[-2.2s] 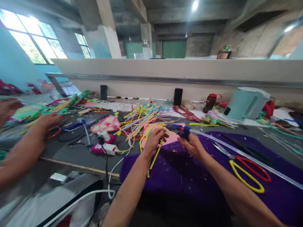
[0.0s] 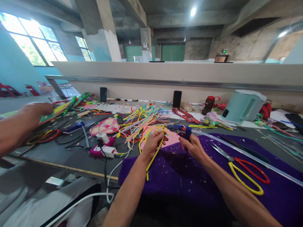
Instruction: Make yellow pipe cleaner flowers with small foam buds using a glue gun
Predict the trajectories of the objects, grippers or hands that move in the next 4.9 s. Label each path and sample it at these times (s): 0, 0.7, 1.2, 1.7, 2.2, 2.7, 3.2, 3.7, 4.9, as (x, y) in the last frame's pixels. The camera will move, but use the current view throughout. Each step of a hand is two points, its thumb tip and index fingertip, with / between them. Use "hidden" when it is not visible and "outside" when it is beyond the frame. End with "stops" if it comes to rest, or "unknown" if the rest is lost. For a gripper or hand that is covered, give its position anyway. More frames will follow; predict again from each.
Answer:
blue hot glue gun: (183, 131) (182, 131) (181, 131) (187, 125) (182, 127) (182, 130) stops
yellow pipe cleaner: (156, 152) (156, 152) (156, 152) (155, 152) (157, 154) (161, 155) (161, 155) (159, 155) (171, 151)
left hand: (164, 134)/(166, 135) (164, 134)/(165, 134) (164, 134)/(165, 134) (164, 134)/(165, 134) (166, 136)/(168, 137) (170, 138)/(173, 141) (172, 139)/(173, 141) (170, 138)/(172, 138) (177, 148)/(176, 153)
right hand: (180, 139)/(182, 144) (179, 140)/(181, 143) (178, 140)/(181, 144) (186, 129)/(183, 132) (181, 129)/(183, 134) (175, 135)/(173, 136) (176, 135)/(174, 137) (175, 151)/(174, 152) (182, 145)/(179, 145)

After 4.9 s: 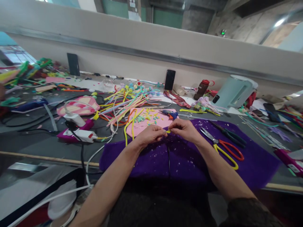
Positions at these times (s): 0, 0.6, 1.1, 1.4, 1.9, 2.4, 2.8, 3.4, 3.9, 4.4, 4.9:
yellow pipe cleaner: (160, 136) (159, 136) (158, 136) (159, 135) (160, 134) (160, 131) (159, 131) (158, 132) (158, 132) (159, 131) (149, 142)
small yellow foam bud: (169, 132) (168, 132) (167, 132) (166, 131) (167, 129) (168, 126) (167, 127) (166, 127) (167, 127) (167, 126) (166, 123)
left hand: (167, 133)/(166, 138) (166, 133)/(166, 137) (165, 132)/(165, 137) (165, 132)/(164, 136) (165, 130)/(164, 135) (165, 128)/(165, 132) (165, 128)/(164, 133) (165, 128)/(165, 133) (165, 129)/(162, 134) (165, 128)/(163, 133) (165, 126)/(166, 131)
right hand: (172, 130)/(169, 130) (173, 131)/(168, 131) (173, 131)/(167, 132) (172, 131)/(167, 131) (172, 129)/(168, 127) (174, 124)/(170, 122) (172, 128)/(168, 125) (171, 129)/(165, 127) (170, 131)/(164, 128) (171, 129)/(167, 121) (171, 127)/(168, 123)

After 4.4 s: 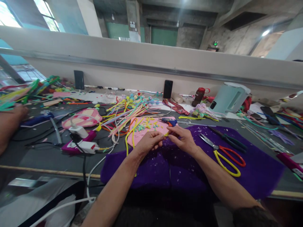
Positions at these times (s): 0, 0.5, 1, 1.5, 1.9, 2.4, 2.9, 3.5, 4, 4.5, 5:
yellow pipe cleaner: (159, 139) (149, 151) (160, 140) (161, 140) (162, 140) (162, 140) (162, 140) (155, 145) (165, 146) (160, 145) (160, 149)
small yellow foam bud: (167, 134) (165, 131) (168, 134) (168, 134) (168, 136) (168, 136) (168, 135) (165, 127) (173, 124) (168, 124) (170, 127)
left hand: (164, 136)/(164, 141) (164, 135)/(166, 139) (167, 137)/(167, 142) (167, 137)/(168, 142) (167, 138)/(168, 142) (167, 138)/(168, 142) (168, 137)/(167, 142) (165, 131)/(168, 132) (173, 129)/(174, 129) (169, 131)/(169, 135) (170, 132)/(170, 134)
right hand: (170, 137)/(166, 129) (170, 135)/(167, 131) (169, 137)/(167, 132) (170, 138)/(166, 132) (172, 135)/(169, 133) (170, 135)/(169, 135) (170, 134)/(168, 133) (166, 137)/(162, 138) (169, 136)/(169, 142) (174, 131)/(173, 134) (174, 131)/(171, 126)

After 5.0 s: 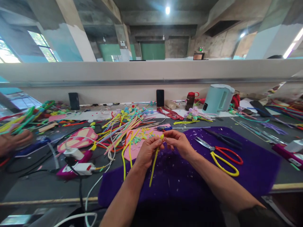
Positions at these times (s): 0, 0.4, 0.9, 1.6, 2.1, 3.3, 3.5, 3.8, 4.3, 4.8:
left hand: (163, 141)/(164, 143) (163, 142)/(165, 144) (164, 143)/(164, 145) (163, 144)/(165, 145) (164, 144)/(165, 147) (162, 143)/(163, 147) (162, 144)/(163, 147) (162, 143)/(161, 149) (161, 143)/(163, 147) (162, 143)/(164, 147)
right hand: (166, 140)/(164, 136) (165, 142)/(164, 138) (165, 142)/(163, 139) (166, 139)/(163, 137) (166, 140)/(165, 142) (165, 141)/(163, 142) (165, 141)/(163, 143) (164, 142)/(162, 144) (166, 139)/(163, 140) (167, 138)/(167, 140)

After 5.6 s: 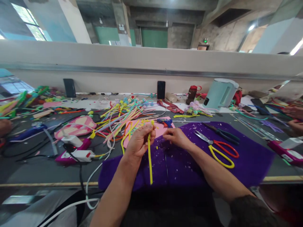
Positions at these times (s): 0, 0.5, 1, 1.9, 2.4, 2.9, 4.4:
blue hot glue gun: (167, 122) (166, 122) (167, 113) (172, 124) (169, 128) stops
right hand: (165, 135)/(164, 138) (167, 126)/(171, 128) (173, 121)/(172, 116) (177, 134)/(175, 130) (175, 138)/(174, 134) (175, 139)/(175, 136) (174, 140)/(174, 136)

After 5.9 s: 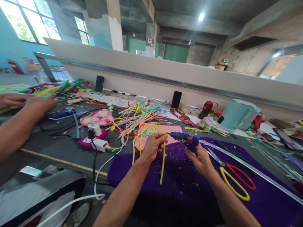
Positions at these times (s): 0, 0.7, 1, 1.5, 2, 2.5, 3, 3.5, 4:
blue hot glue gun: (188, 139) (183, 134) (181, 139) (177, 138) stops
yellow pipe cleaner: (164, 159) (161, 161) (162, 158) (163, 159) (165, 161) (168, 161) (168, 162) (170, 162) (166, 161)
left hand: (168, 136)/(166, 139) (165, 137)/(167, 139) (167, 137)/(168, 139) (169, 138)/(170, 140) (172, 140)/(172, 143) stops
right hand: (187, 151)/(187, 147) (186, 138)/(187, 141) (187, 141)/(188, 142) (169, 156)/(166, 155) (180, 142)/(179, 141) (176, 143)/(176, 142) (176, 144)/(175, 144) (176, 142)/(175, 144) (177, 142)/(177, 143)

